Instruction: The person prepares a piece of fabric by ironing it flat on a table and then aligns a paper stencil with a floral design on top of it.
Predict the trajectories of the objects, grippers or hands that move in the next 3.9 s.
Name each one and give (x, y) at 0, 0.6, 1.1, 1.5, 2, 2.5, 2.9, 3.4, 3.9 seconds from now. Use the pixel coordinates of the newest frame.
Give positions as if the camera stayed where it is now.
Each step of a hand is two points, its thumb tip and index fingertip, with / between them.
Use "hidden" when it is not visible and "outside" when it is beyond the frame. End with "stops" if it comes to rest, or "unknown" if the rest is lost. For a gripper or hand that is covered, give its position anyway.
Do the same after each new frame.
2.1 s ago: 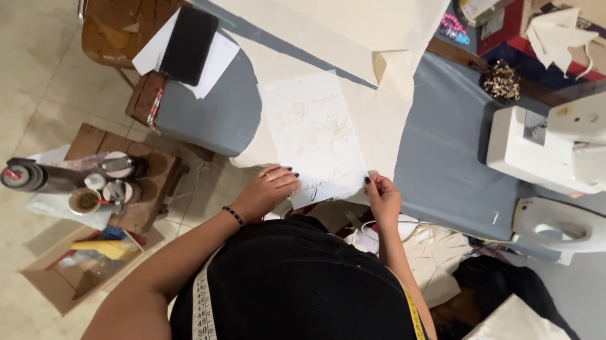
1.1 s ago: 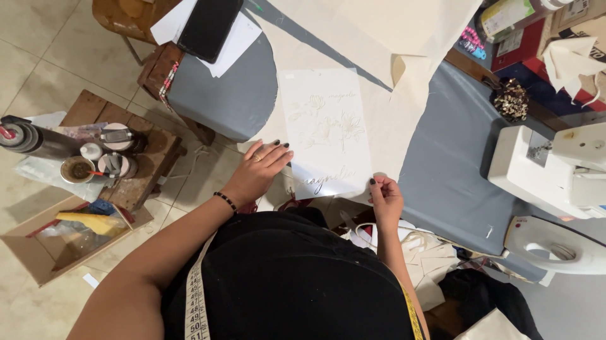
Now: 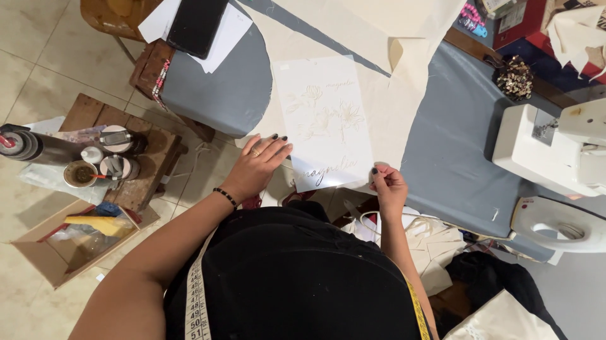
left hand: (274, 160)/(291, 147) (273, 157)/(285, 142) (272, 157)/(284, 142) (272, 159)/(285, 141) (266, 157)/(284, 140) (287, 160)/(291, 133) (290, 151)/(298, 123) (285, 160)/(296, 139) (279, 170)/(293, 150)
right hand: (374, 170)/(376, 167) (364, 173)/(369, 173) (361, 172)/(366, 173) (363, 172)/(370, 179) (365, 175)/(367, 181) (362, 177)/(370, 183) (356, 189)/(357, 193) (369, 177)/(370, 178) (374, 168)/(376, 164)

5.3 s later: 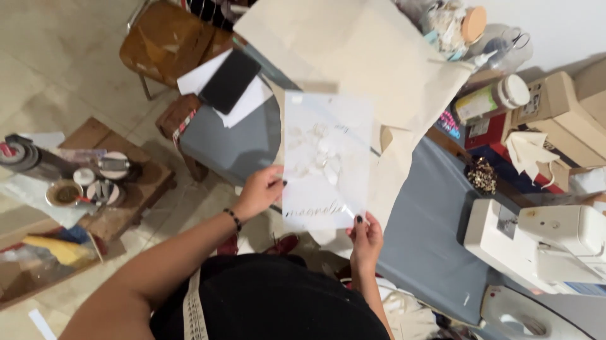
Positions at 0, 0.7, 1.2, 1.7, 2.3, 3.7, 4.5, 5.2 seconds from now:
white magnolia flower stencil sheet: (327, 161) (352, 63) (341, 23) (338, 26) (337, 24) (341, 37) (365, 60) (372, 61)
left hand: (282, 181)/(283, 169) (307, 81)/(305, 72) (306, 41)/(305, 36) (307, 38)/(305, 34) (309, 39)/(303, 33) (312, 53)/(305, 46) (337, 53)/(338, 45) (340, 57)/(339, 48)
right hand: (360, 217)/(364, 213) (385, 130)/(389, 120) (377, 71)/(381, 64) (375, 67)/(378, 63) (373, 65)/(376, 63) (375, 80)/(379, 78) (371, 121)/(375, 122) (375, 118)/(378, 119)

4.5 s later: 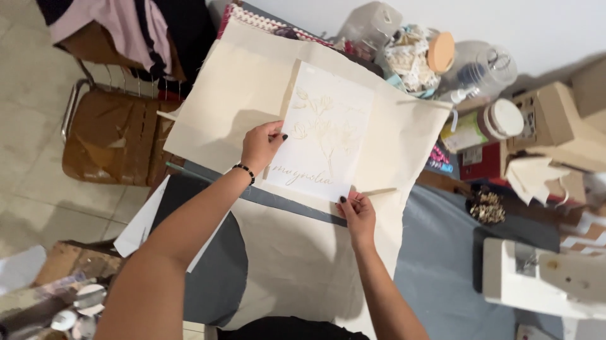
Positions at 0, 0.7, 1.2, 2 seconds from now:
white magnolia flower stencil sheet: (318, 132) (327, 130) (339, 152) (439, 254)
left hand: (283, 136)/(282, 123) (288, 134)/(286, 123) (297, 163)/(296, 152) (415, 260)/(409, 241)
right hand: (343, 198)/(348, 195) (346, 196)/(350, 193) (359, 222)/(363, 215) (467, 312)/(468, 302)

